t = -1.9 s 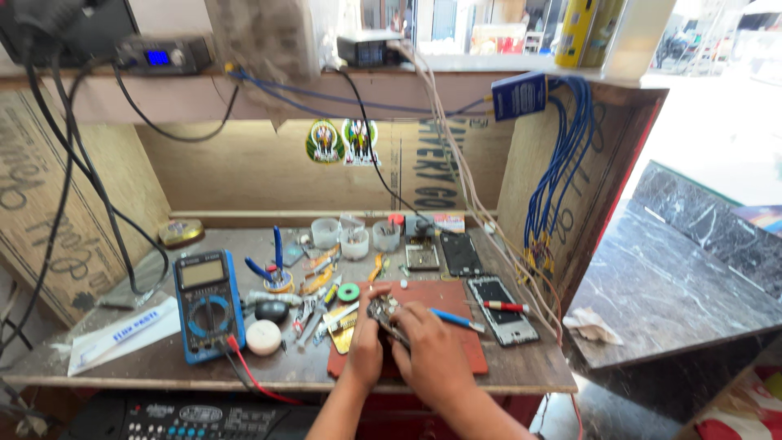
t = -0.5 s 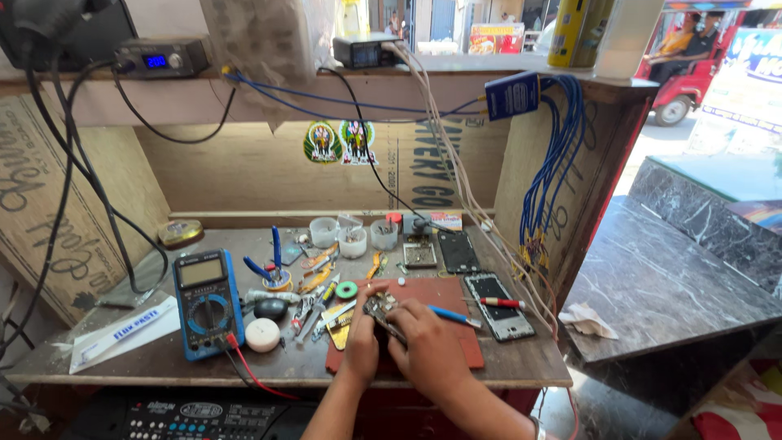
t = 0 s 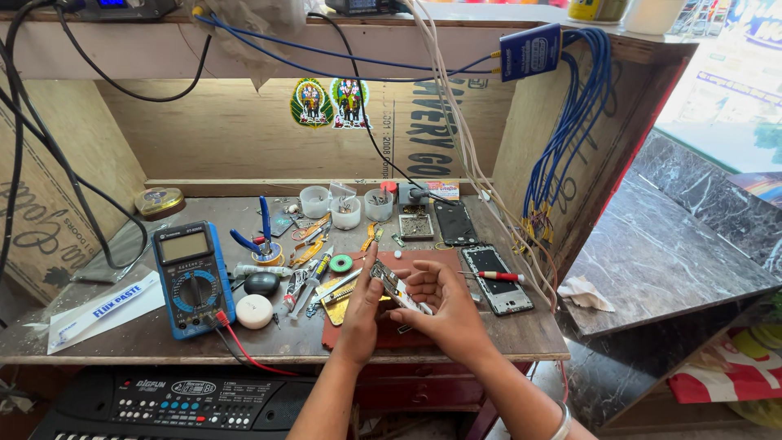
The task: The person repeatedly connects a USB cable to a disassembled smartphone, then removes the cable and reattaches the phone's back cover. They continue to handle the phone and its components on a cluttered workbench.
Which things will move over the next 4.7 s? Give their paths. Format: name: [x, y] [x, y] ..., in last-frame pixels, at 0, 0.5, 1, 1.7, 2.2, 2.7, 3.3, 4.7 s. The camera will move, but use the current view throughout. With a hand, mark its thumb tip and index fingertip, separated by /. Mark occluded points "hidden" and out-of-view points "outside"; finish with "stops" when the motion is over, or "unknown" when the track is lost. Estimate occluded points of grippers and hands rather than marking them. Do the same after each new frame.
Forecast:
smartphone with exposed battery: [397, 291] [404, 312] [399, 319] [389, 306] [370, 301] [371, 303] [370, 306] [397, 281]
USB cable with teal plug: hidden [447, 374] [430, 397] [434, 374] [412, 346] [418, 349] [416, 371] [425, 347]
left hand: [372, 279]/[373, 247] [364, 277]/[385, 254] [362, 277]/[385, 260] [343, 272]/[366, 251] [320, 278]/[347, 253] [321, 279]/[351, 255] [326, 278]/[356, 256] [413, 306]/[395, 264]
right hand: [395, 317]/[414, 267] [404, 282]/[396, 266] [407, 288]/[399, 274] [412, 281]/[406, 263] [413, 355]/[423, 351] [408, 350]/[418, 351] [413, 328]/[403, 317] [429, 309]/[424, 301]

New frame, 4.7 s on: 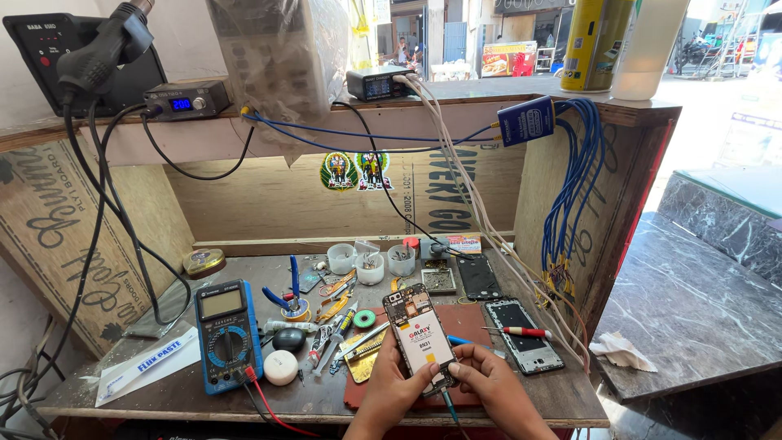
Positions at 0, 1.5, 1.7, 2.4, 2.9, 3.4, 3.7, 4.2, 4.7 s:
smartphone with exposed battery: [420, 339] [414, 360] [415, 360] [415, 360] [415, 360] [413, 360] [417, 359] stops
USB cable with teal plug: [452, 411] [459, 424] [460, 424] [459, 424] [459, 426] [457, 428] [461, 425] [458, 421] [451, 406]
left hand: [436, 365]/[417, 320] [394, 343]/[401, 324] [394, 343]/[400, 324] [396, 342]/[400, 322] [393, 339]/[399, 327] [393, 338]/[398, 329] [393, 339]/[398, 322] [394, 341]/[398, 322] [393, 335]/[400, 315]
right hand: [455, 368]/[449, 360] [452, 385]/[450, 373] [452, 384]/[450, 372] [453, 384]/[450, 372] [451, 385]/[448, 372] [449, 386]/[448, 375] [454, 382]/[450, 370] [452, 383]/[450, 369] [447, 372]/[442, 360]

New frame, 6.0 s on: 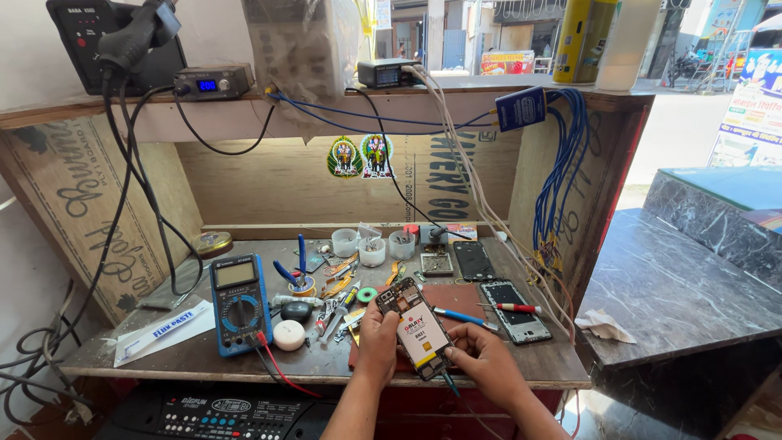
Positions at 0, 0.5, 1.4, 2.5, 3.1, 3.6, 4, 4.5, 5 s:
smartphone with exposed battery: [417, 328] [417, 331] [418, 332] [424, 338] stops
USB cable with teal plug: [453, 387] [456, 392] [453, 393] [467, 399] [471, 399] [472, 398] stops
left hand: [400, 309]/[404, 293] [396, 313]/[399, 294] [397, 319]/[402, 295] [404, 320]/[410, 307] stops
right hand: [447, 351]/[446, 342] [456, 350]/[445, 336] [449, 362]/[448, 360] [460, 365]/[454, 363] [463, 363]/[458, 360] stops

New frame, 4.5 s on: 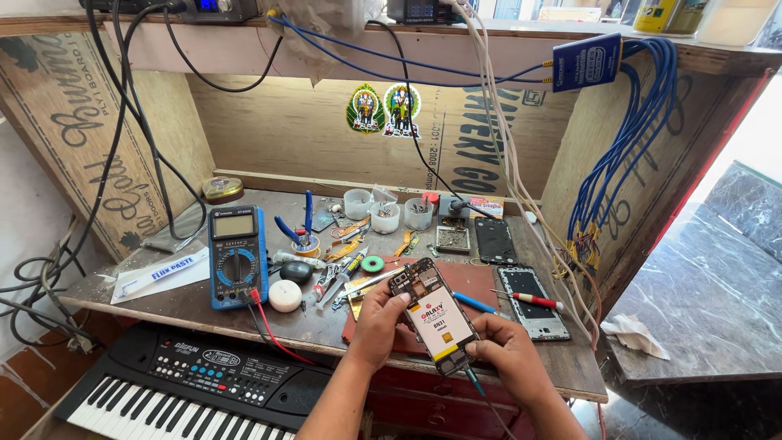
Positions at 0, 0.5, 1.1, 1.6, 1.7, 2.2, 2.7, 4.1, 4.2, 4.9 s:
smartphone with exposed battery: [435, 317] [436, 317] [433, 317] [435, 315] [435, 315] [446, 300] [432, 307] [438, 316] stops
USB cable with teal plug: [478, 386] [478, 385] [477, 387] [477, 385] [477, 385] [479, 371] [477, 373] [463, 392] stops
left hand: [407, 295]/[419, 287] [413, 297]/[421, 288] [415, 297]/[421, 288] [412, 295]/[421, 287] [412, 294]/[422, 286] [420, 310]/[430, 290] [419, 316]/[421, 278] [426, 319]/[424, 277] stops
right hand: [473, 346]/[466, 338] [473, 347]/[465, 341] [471, 346]/[463, 339] [473, 343]/[465, 337] [472, 344]/[464, 337] [482, 331]/[467, 318] [467, 332]/[454, 308] [458, 312]/[455, 283] [450, 312]/[446, 282] [452, 317]/[439, 290]

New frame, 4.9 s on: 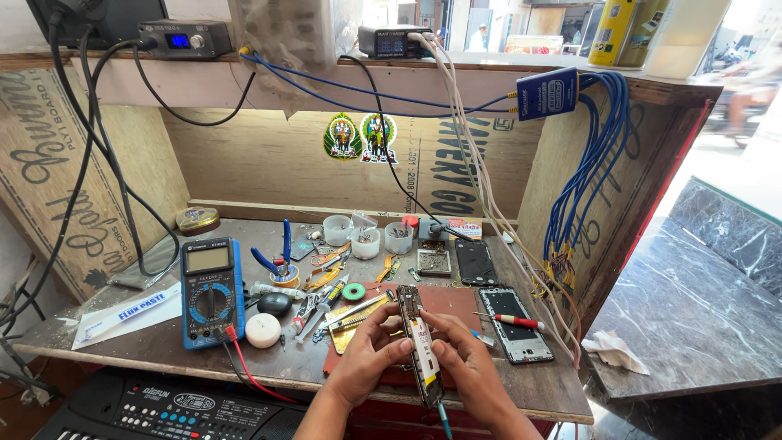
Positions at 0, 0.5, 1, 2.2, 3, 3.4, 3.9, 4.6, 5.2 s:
smartphone with exposed battery: [419, 346] [421, 345] [420, 347] [410, 320] [426, 323] [427, 321] [458, 308] [465, 308] [458, 328]
USB cable with teal plug: [446, 424] [444, 418] [444, 417] [449, 403] [457, 396] [462, 393] [474, 381] [472, 382] [462, 398]
left hand: [407, 342]/[410, 308] [406, 340]/[409, 306] [406, 339]/[412, 310] [409, 323]/[395, 292] [414, 333]/[392, 289] [402, 322]/[385, 287] [366, 306]/[359, 286] [389, 318]/[386, 297] [399, 337]/[404, 321]
right hand: [434, 343]/[421, 316] [443, 336]/[424, 313] [437, 338]/[427, 318] [417, 370]/[421, 320] [436, 349]/[430, 332] [444, 340]/[433, 327] [473, 324]/[463, 307] [483, 331]/[472, 311] [460, 354]/[468, 328]

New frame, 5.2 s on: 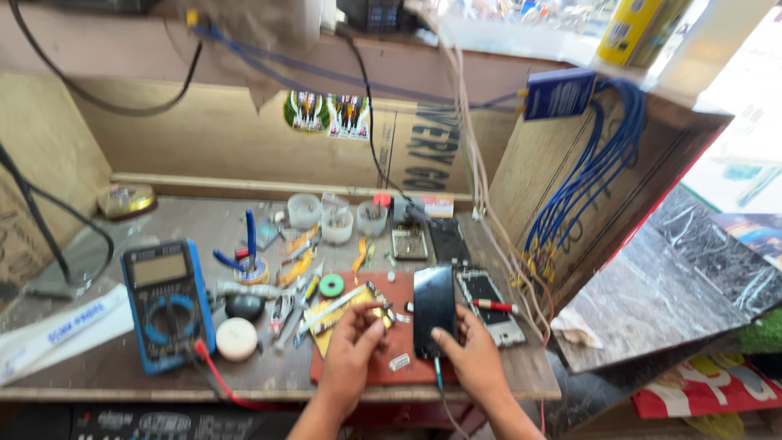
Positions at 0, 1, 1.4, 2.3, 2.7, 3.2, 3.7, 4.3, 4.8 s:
right hand: [435, 333]/[441, 306] [471, 355]/[471, 335] [470, 350]/[470, 337] [386, 347]/[387, 340] [389, 354]/[386, 347] [388, 352]/[387, 348] [390, 353]/[389, 347] [384, 356]/[383, 350] [382, 356]/[383, 350]

